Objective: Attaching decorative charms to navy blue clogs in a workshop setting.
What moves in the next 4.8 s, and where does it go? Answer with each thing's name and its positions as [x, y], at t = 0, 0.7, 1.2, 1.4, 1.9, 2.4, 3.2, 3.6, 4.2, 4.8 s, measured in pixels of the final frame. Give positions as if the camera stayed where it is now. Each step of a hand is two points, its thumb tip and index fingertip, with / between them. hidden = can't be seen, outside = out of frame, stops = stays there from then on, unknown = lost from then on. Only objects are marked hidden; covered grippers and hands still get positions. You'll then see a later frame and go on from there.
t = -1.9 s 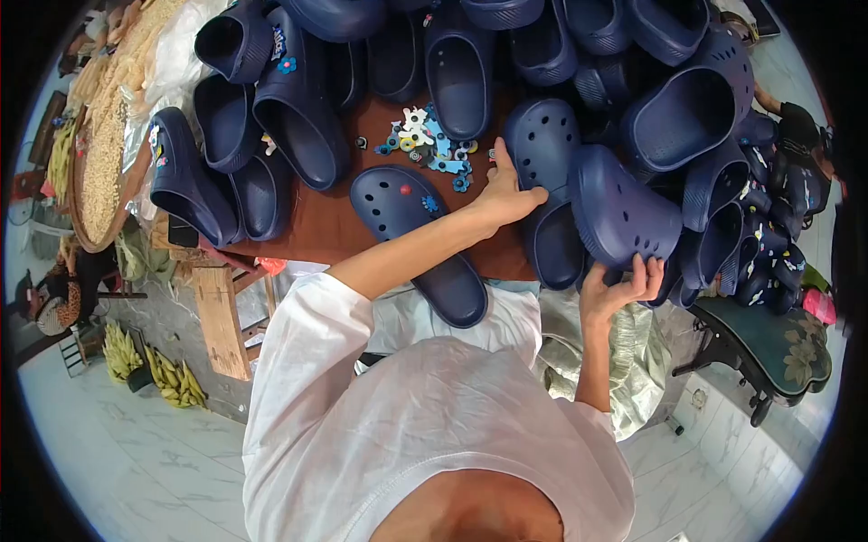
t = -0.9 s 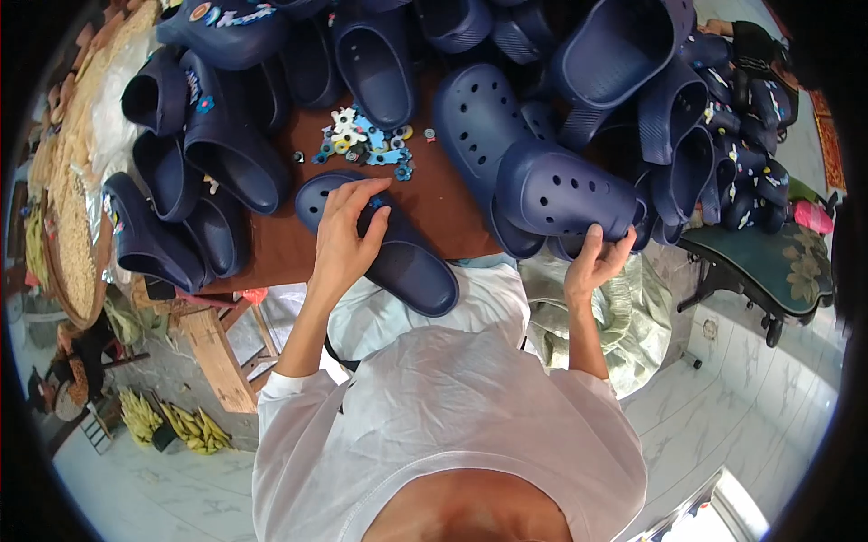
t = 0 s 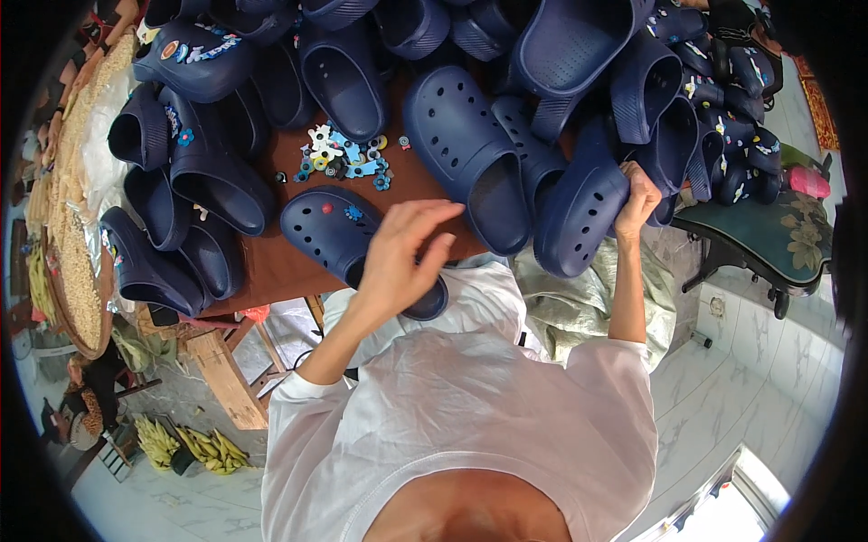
navy blue clog: [583, 206] [589, 185] [594, 185] [568, 183] stops
left hand: [444, 237]/[456, 208] [541, 281]/[552, 226] [545, 263]/[553, 214] [448, 247]/[462, 231] [341, 205]/[326, 181] [338, 201]/[330, 183] [327, 188]/[325, 183] [328, 198]/[326, 187] [337, 213]/[339, 197] [319, 221]/[329, 214]
right hand: [636, 171]/[626, 189] [641, 146]/[627, 155] [634, 178]/[655, 171] [556, 199]/[559, 192] [351, 222]/[380, 198] [354, 217]/[376, 202] [354, 211]/[373, 201] [361, 214]/[378, 204] [360, 214]/[371, 199] [343, 219]/[360, 206]

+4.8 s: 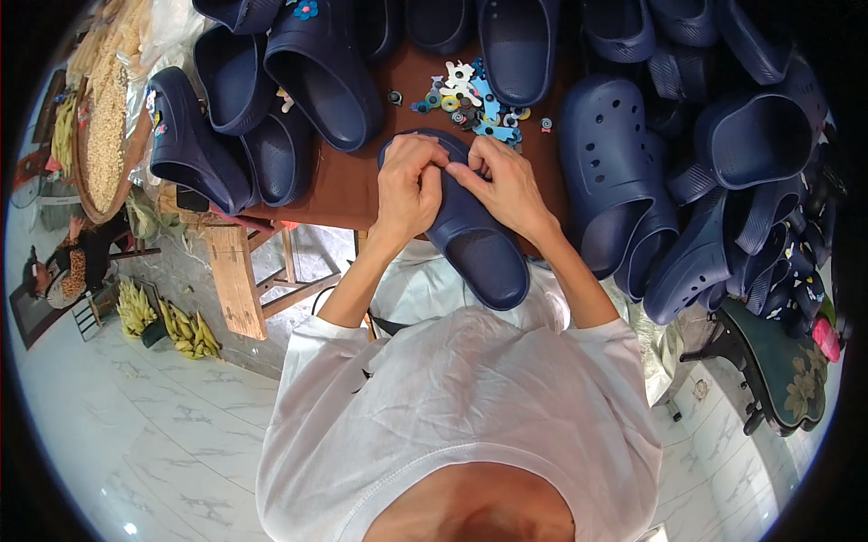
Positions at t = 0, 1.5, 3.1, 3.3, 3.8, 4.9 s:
left hand: [427, 166]/[442, 163] [435, 167]/[447, 169] [437, 168]/[445, 173] [437, 168]/[446, 173] [434, 166]/[442, 172] [391, 175]/[376, 147]
right hand: [454, 175]/[478, 169] [465, 178]/[488, 176] [463, 175]/[489, 180] [462, 175]/[494, 185] [443, 188]/[467, 196] [491, 252]/[509, 212]

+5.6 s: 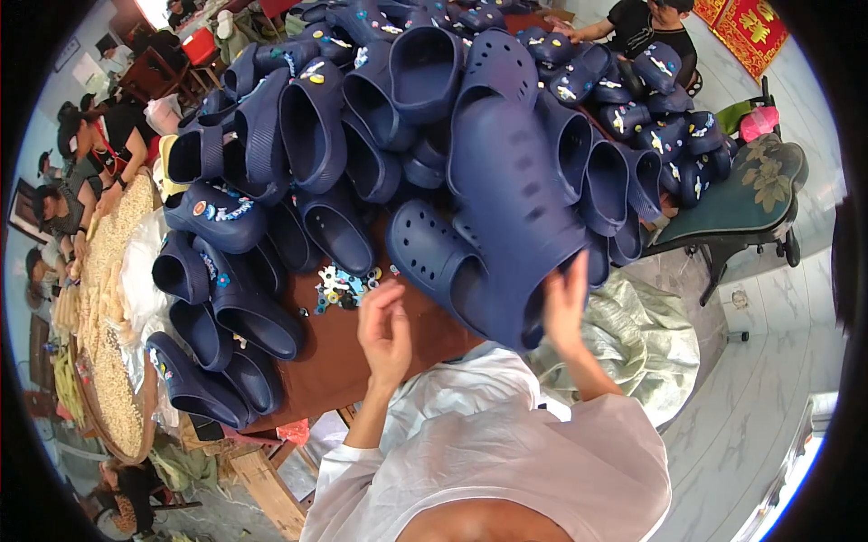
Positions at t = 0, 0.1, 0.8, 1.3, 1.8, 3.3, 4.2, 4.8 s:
navy blue clog: [515, 217] [579, 187] [561, 109] [540, 112] [540, 112] hidden hidden hidden
navy blue clog: [427, 73] [427, 73] [427, 73] [427, 73] [420, 73] [370, 362] [378, 357] [376, 357]
left hand: [396, 309]/[398, 290] [410, 313]/[417, 296] [409, 320]/[414, 304] [416, 308]/[417, 289] [403, 315]/[405, 299] [371, 365]/[313, 353] [344, 318]/[324, 302] [361, 282]/[360, 272]
right hand: [548, 267]/[561, 238] [591, 229]/[607, 204] [588, 112]/[593, 108] [445, 140]/[437, 97] [423, 157]/[415, 128] [384, 300]/[382, 271] [386, 280]/[380, 267] [405, 303]/[391, 274]

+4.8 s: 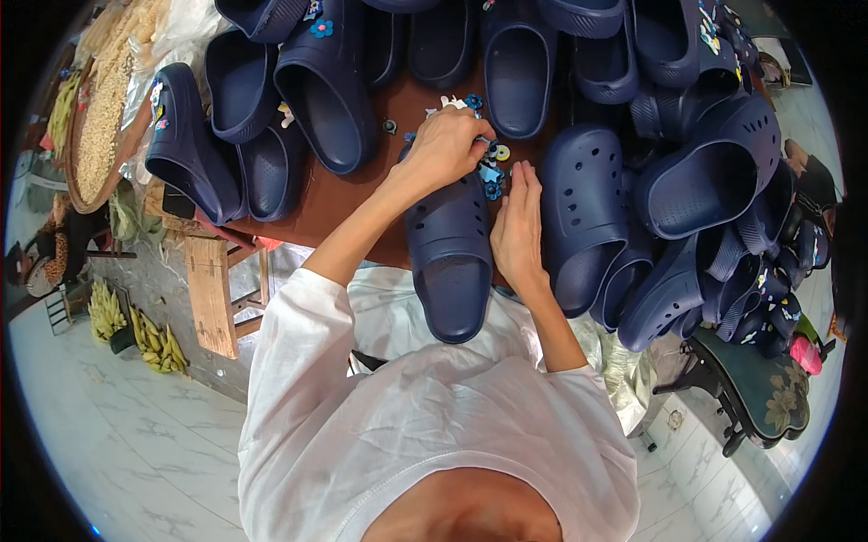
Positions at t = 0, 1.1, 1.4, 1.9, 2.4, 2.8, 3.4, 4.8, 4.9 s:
navy blue clog: [449, 244] [449, 244] [449, 244] [446, 237] [446, 236] [445, 236] [444, 233] [435, 226] [434, 226]
small round cartoon charm: hidden [515, 191] [493, 216] [483, 229] [480, 232] [483, 231] [482, 229] [470, 242] [467, 243]
blue flower charm: hidden hidden hidden [491, 191] [491, 191] [491, 191] [497, 196] [476, 227] [487, 219]
left hand: [481, 144]/[487, 133] [508, 189]/[508, 182] [488, 209]/[493, 194] [449, 254]/[459, 226] [446, 252]/[461, 231] [450, 248]/[461, 228] [473, 264]/[472, 241] [452, 239]/[454, 222] [448, 239]/[450, 222]
right hand: [509, 202]/[523, 165] [511, 210]/[520, 195] [498, 213]/[503, 205] [484, 227]/[487, 228] [480, 229]/[489, 230] [496, 224]/[494, 221] [499, 203]/[503, 193] [481, 221]/[481, 220] [489, 215]/[489, 214]

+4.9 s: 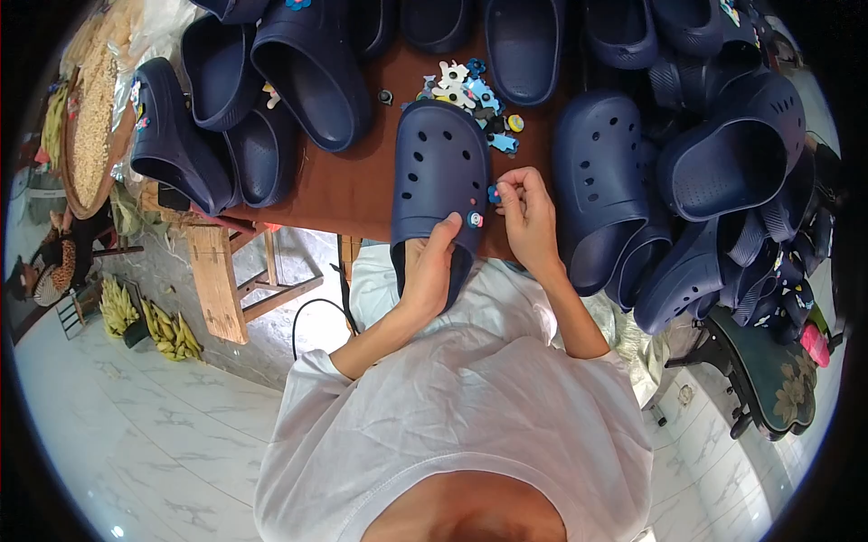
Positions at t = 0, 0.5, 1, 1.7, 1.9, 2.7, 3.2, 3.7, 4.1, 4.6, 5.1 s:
navy blue clog: [438, 202] [424, 204] [426, 204] [423, 202] [423, 203] [425, 202] [428, 202] [428, 202] [430, 203] [421, 204] [421, 204]
small round cartoon charm: [475, 220] [460, 217] [463, 215] [459, 214] [460, 212] [463, 214] [467, 214] [467, 214] [467, 214] [454, 226] [454, 225]
pale blue heart charm: hidden hidden hidden hidden hidden [473, 187] [467, 194] [464, 197] [466, 195] [454, 206] [455, 205]
blue flower charm: [495, 195] [491, 177] stops
left hand: [455, 216]/[456, 196] [434, 215]/[436, 194] [438, 213]/[439, 191] [436, 214]/[435, 191] [437, 213]/[436, 192] [443, 211]/[447, 194] [447, 214]/[442, 196] [448, 215]/[443, 197] [449, 215]/[446, 196] [433, 224]/[430, 202] [434, 221]/[427, 196]
right hand: [498, 187]/[498, 187] [494, 140]/[508, 126] [495, 156]/[502, 145] [499, 166]/[500, 148] [510, 163]/[511, 134] [481, 188]/[473, 177] [475, 192]/[471, 190] [468, 192]/[471, 194] [472, 200]/[469, 190] [492, 194]/[492, 173] [513, 178]/[520, 144]

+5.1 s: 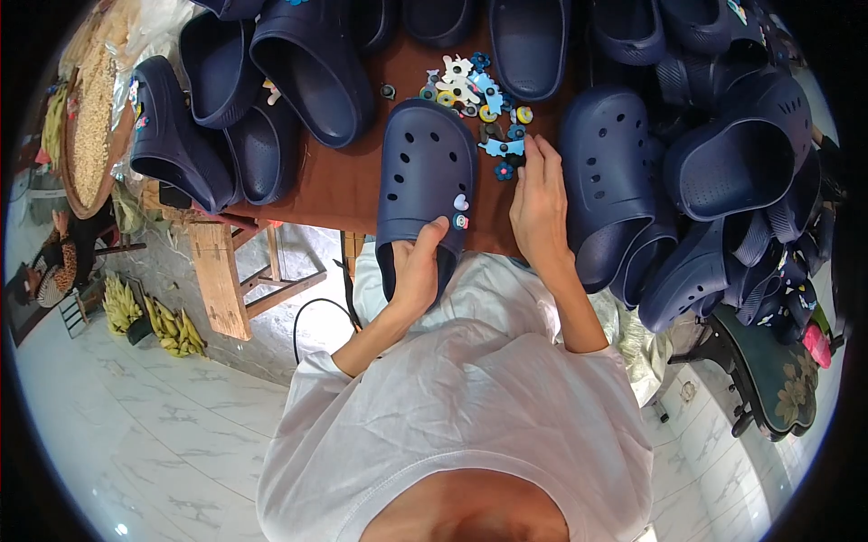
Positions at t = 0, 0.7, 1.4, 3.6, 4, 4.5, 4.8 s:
navy blue clog: [426, 201] [428, 199] [428, 199] [426, 205] [430, 202] [428, 219] [426, 227]
small round cartoon charm: [460, 222] [464, 222] [463, 220] [463, 225] [468, 228] [474, 254] hidden
pale blue heart charm: [461, 202] [463, 203] [464, 201] [463, 205] [469, 208] [478, 237] [476, 255]
small pale blue charm: hidden hidden hidden [469, 188] [471, 193] [485, 220] [485, 239]
blue flower charm: [503, 171] [503, 171] [503, 171] [503, 171] [467, 162] [492, 189] [498, 206]
left hand: [440, 218]/[432, 192] [450, 214]/[443, 187] [450, 212]/[444, 184] [443, 210]/[448, 188] [451, 214]/[453, 193] [465, 242]/[468, 222] [461, 266]/[468, 247]
right hand: [519, 175]/[527, 140] [508, 124]/[516, 111] [509, 132]/[513, 124] [513, 148]/[512, 132] [471, 181]/[476, 170] [488, 198]/[496, 167] [491, 216]/[494, 158]

